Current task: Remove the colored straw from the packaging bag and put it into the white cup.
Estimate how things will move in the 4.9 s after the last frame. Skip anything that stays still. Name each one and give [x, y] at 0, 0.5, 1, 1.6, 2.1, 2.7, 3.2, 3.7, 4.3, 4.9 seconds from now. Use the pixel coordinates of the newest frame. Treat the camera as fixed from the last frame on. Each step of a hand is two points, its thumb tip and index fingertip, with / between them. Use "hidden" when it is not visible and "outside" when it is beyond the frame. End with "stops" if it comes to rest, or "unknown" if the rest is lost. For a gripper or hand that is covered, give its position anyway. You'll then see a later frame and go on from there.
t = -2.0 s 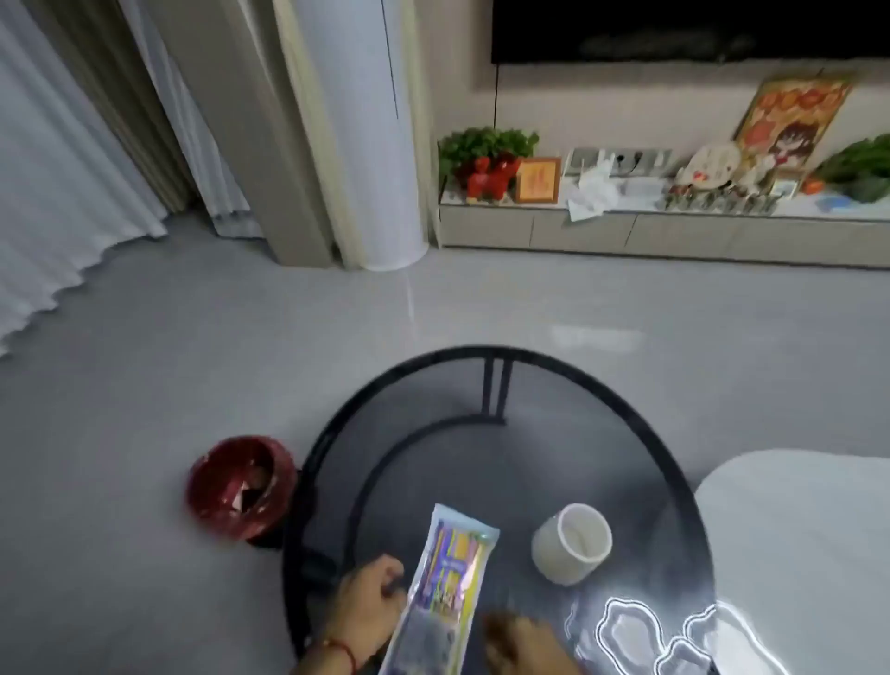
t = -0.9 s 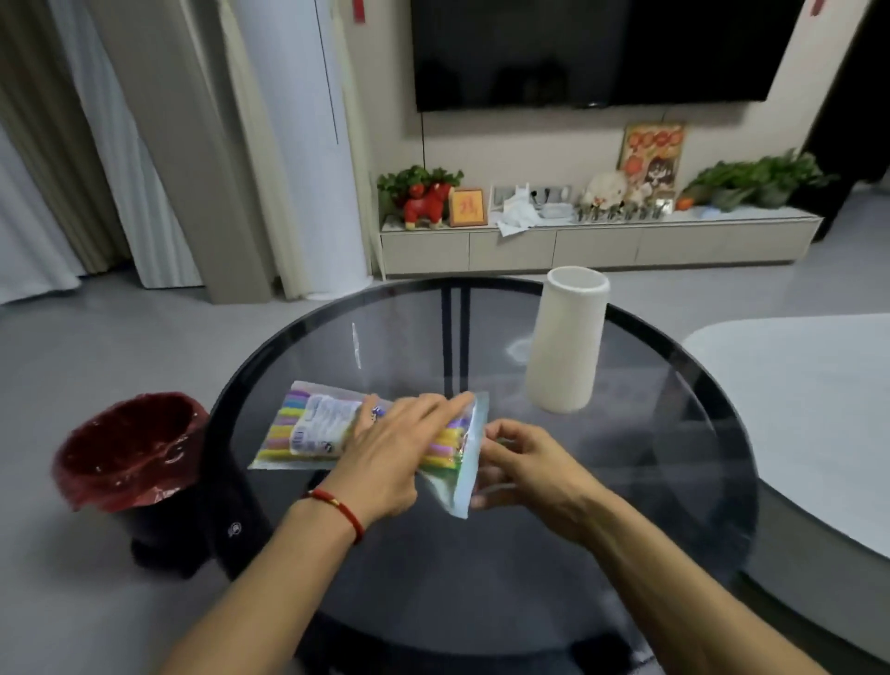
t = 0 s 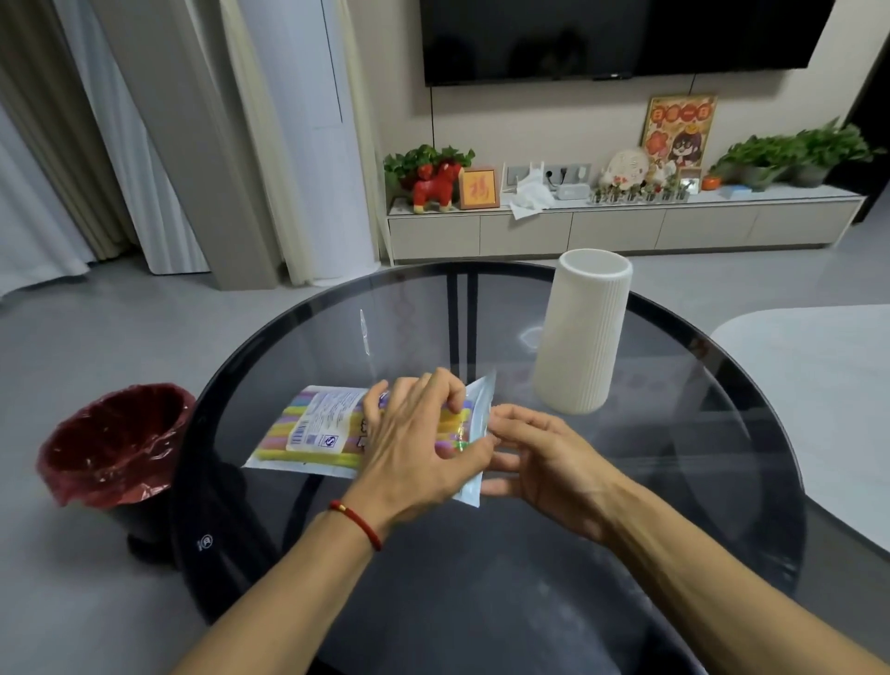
plastic straw packaging bag: [375, 434] [381, 431] [387, 443] [358, 444] [345, 454] [323, 464] [327, 469] [331, 489] [345, 481] [349, 478]
bunch of yellow, pink and teal straws: hidden hidden hidden hidden [470, 445] [470, 423] [548, 410] [573, 361] [669, 354] [694, 153]
left hand: [488, 437]/[453, 411] [479, 454]/[473, 450] [485, 548]/[482, 389] [460, 479]/[453, 383] [445, 476]/[439, 407] [403, 460]/[430, 400] [408, 470]/[437, 410] [427, 489]/[458, 423] [470, 490]/[473, 408] [467, 486]/[475, 407]
right hand: [478, 418]/[462, 422] [486, 442]/[499, 451] [497, 446]/[515, 448] [457, 440]/[439, 433] [485, 432]/[489, 417] [482, 401]/[480, 414] [514, 389]/[510, 409] [548, 373]/[566, 389] [603, 359]/[598, 393] [631, 207]/[608, 227]

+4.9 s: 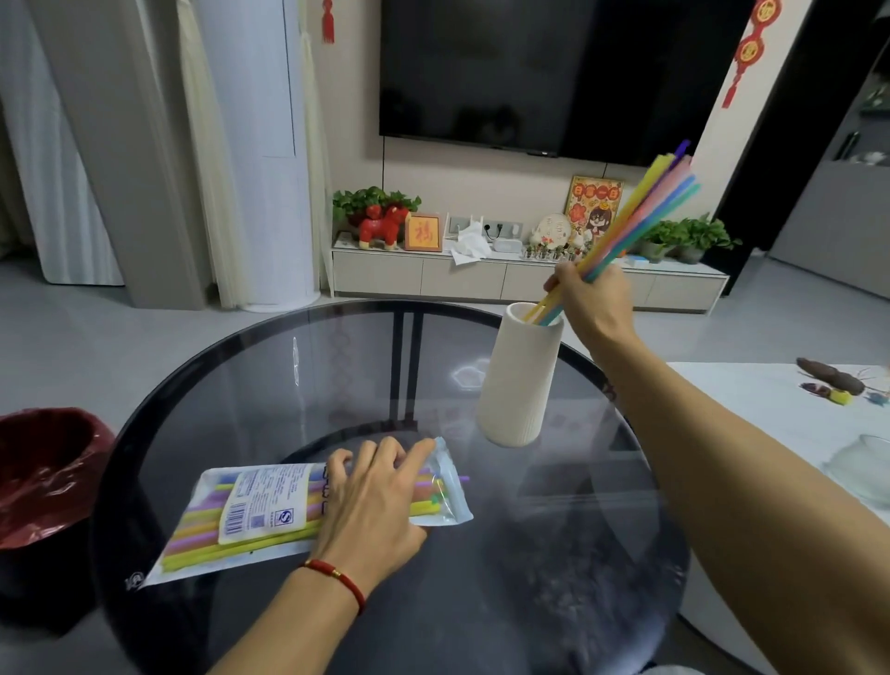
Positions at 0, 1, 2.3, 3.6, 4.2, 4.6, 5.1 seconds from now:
plastic straw packaging bag: [309, 504] [301, 507] [287, 501] [270, 515] [252, 527] stops
bunch of yellow, pink and teal straws: [609, 239] [547, 315] stops
bunch of purple, blue and yellow straws: hidden hidden [439, 479] [462, 460] [541, 420] [550, 349] [528, 409]
left hand: [417, 512]/[429, 437] [416, 511]/[422, 434] [387, 525]/[407, 449] [419, 487]/[405, 479] [425, 504]/[410, 489] [429, 521]/[418, 491] [428, 520]/[420, 490]
right hand: [563, 274]/[545, 288] [570, 263]/[582, 230] [447, 467]/[444, 468] [443, 440]/[434, 464] [504, 418]/[493, 438] [515, 377]/[526, 398] [493, 434]/[502, 455]

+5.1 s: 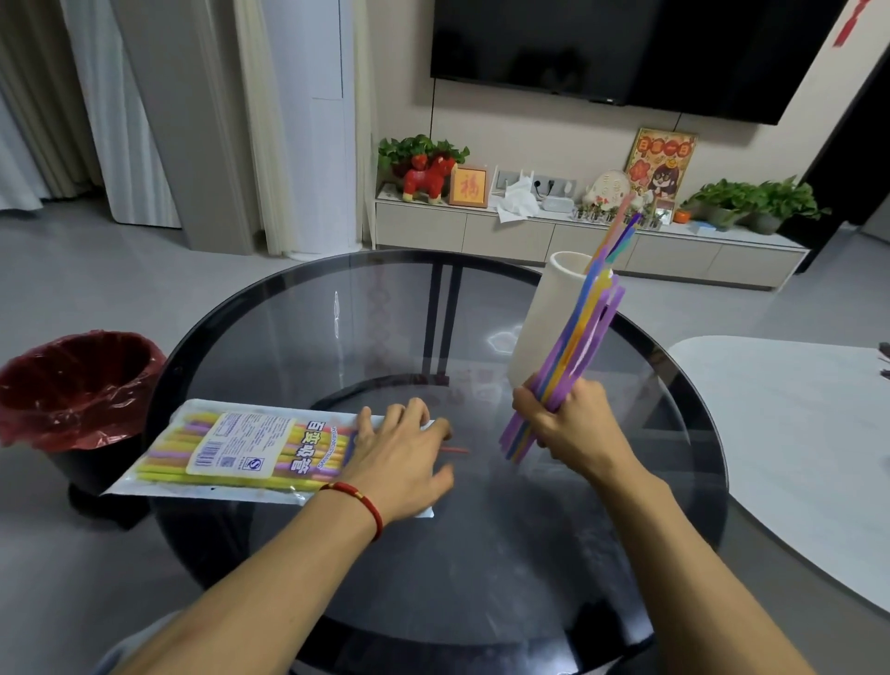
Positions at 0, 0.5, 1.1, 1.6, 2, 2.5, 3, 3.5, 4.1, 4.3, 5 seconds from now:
plastic straw packaging bag: [278, 454] [305, 448] [307, 447] [302, 445] [302, 445] [306, 444] [311, 447] [309, 396] [303, 430] [311, 433] [277, 432]
bunch of purple, blue and yellow straws: [563, 365] [583, 370] [769, 218] [628, 186] [589, 248] [579, 265] stops
bunch of red, green and blue straws: hidden hidden hidden hidden hidden hidden hidden hidden [459, 425] [466, 428] [498, 406]
left hand: [450, 464]/[445, 435] [473, 452]/[473, 428] [470, 436]/[475, 415] [467, 435]/[474, 410] [465, 435]/[473, 411] [470, 461]/[462, 399] [415, 487]/[438, 398] [377, 456]/[453, 377] [380, 459]/[439, 370] [425, 490]/[454, 385] [434, 425]/[429, 422]
right hand: [524, 387]/[531, 408] [531, 398]/[532, 418] [658, 231]/[643, 246] [575, 227]/[596, 245] [565, 221]/[594, 243] [612, 171]/[603, 169] [491, 419]/[482, 427] [448, 430]/[438, 442] [492, 422]/[492, 418] [502, 427]/[502, 419] [595, 367]/[600, 349]

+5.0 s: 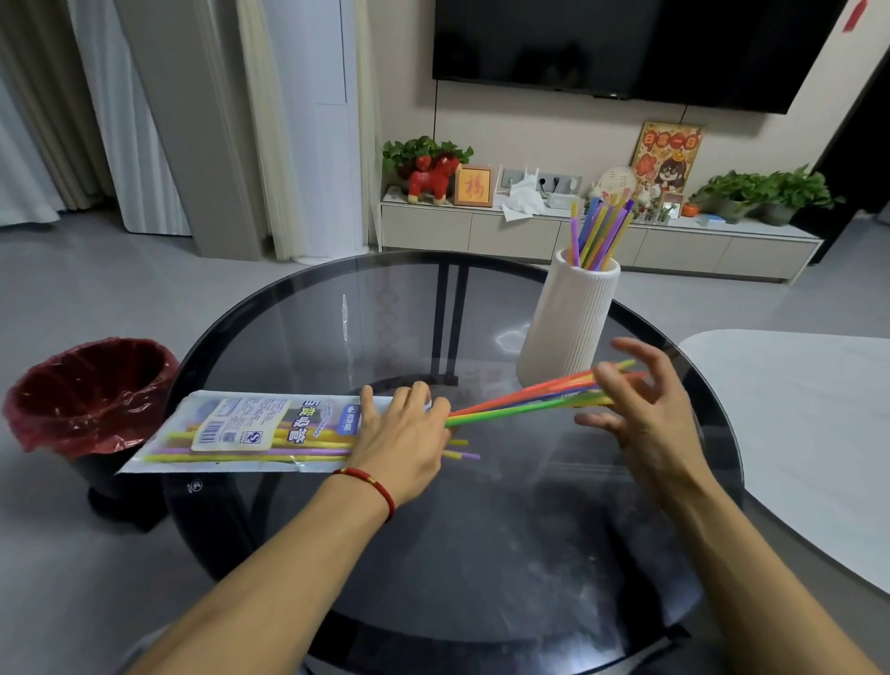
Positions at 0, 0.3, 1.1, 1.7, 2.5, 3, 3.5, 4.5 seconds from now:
plastic straw packaging bag: [289, 433] [316, 430] [305, 434] [327, 433] [320, 432] [321, 432] [319, 432] [330, 430]
bunch of red, green and blue straws: [508, 404] [548, 407] [593, 357] [779, 242] [648, 169] [600, 225] [585, 256] [585, 256]
left hand: [444, 423]/[439, 420] [462, 433]/[457, 432] [457, 450]/[458, 439] [487, 438]/[487, 429] [483, 434]/[484, 416] [481, 435]/[483, 418] [478, 431]/[480, 416] [449, 511]/[460, 396]
right hand: [604, 362]/[610, 344] [502, 383]/[491, 403] [555, 361]/[556, 389] [688, 226]/[660, 248] [595, 175]/[611, 182] [606, 182]/[618, 192] [564, 207]/[566, 178] [532, 319]/[533, 329]

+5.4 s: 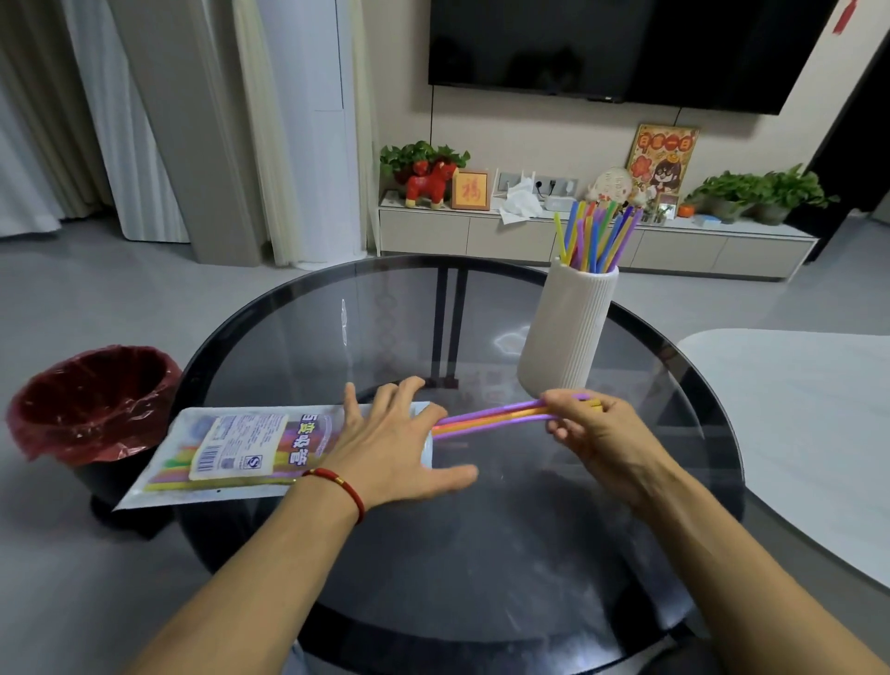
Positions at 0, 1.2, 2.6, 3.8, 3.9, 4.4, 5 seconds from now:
plastic straw packaging bag: [282, 451] [278, 461] [274, 459] [267, 459] [267, 459] [305, 437] [304, 386]
bunch of purple, orange and yellow straws: [466, 422] [654, 323] [741, 189] [586, 257] [586, 257] [586, 257] hidden
left hand: [469, 469]/[447, 415] [485, 430]/[483, 429] [470, 432]/[484, 404] [470, 465]/[456, 390] [451, 498]/[430, 390] [437, 480]/[451, 396] [425, 469]/[470, 375]
right hand: [548, 399]/[538, 404] [582, 330]/[581, 344] [641, 222]/[621, 241] [585, 200]/[598, 166] [566, 227]/[565, 206] [474, 414]/[462, 438] [462, 428]/[450, 448]

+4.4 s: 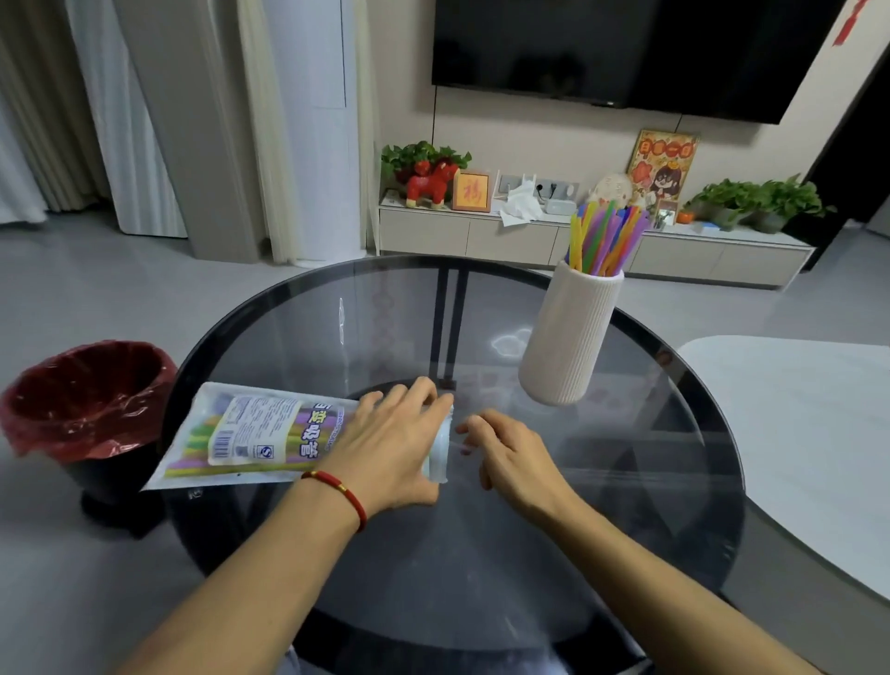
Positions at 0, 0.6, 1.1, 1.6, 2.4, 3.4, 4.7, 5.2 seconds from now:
plastic straw packaging bag: [303, 438] [303, 386] [304, 464] [276, 464] [286, 460] [313, 452] stops
bunch of lilac, yellow and green straws: hidden [471, 466] [472, 434] [471, 437] [553, 413] [648, 374] [637, 182] [618, 218]
left hand: [436, 484]/[452, 399] [424, 472]/[472, 378] [483, 460]/[475, 409] [442, 445]/[435, 437] [458, 455]/[449, 443] [487, 449]/[481, 447] [477, 443]/[478, 436] [479, 442]/[481, 433]
right hand: [475, 418]/[462, 442] [463, 431]/[450, 451] [471, 435]/[465, 425] [521, 404]/[516, 412] [507, 406]/[498, 420] [597, 392]/[587, 414] [608, 169]/[677, 134] [607, 189]/[668, 107]

